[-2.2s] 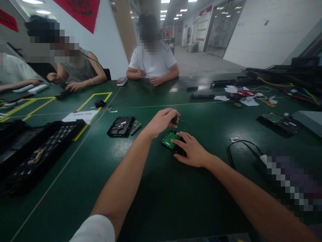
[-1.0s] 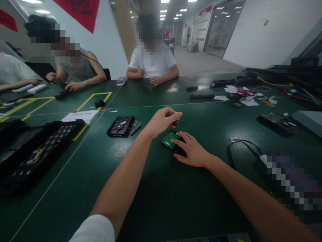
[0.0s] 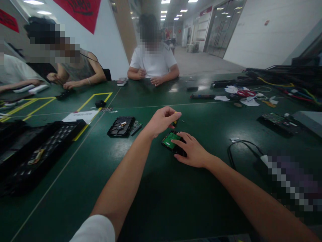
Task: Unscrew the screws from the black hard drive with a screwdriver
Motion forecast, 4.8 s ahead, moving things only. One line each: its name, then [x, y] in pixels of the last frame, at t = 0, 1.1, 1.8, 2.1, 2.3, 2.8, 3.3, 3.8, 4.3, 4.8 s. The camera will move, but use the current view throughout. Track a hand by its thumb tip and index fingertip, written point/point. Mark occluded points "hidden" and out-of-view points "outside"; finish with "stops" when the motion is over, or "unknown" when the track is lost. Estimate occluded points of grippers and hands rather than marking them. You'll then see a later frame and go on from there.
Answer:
left hand: [181, 113]/[177, 116] [183, 112]/[177, 116] [177, 109]/[179, 115] [176, 110]/[178, 115] [174, 109]/[178, 115] [177, 110]/[179, 116] [177, 110]/[180, 114] [183, 113]/[179, 116] [181, 110]/[182, 117] [179, 110]/[183, 114]

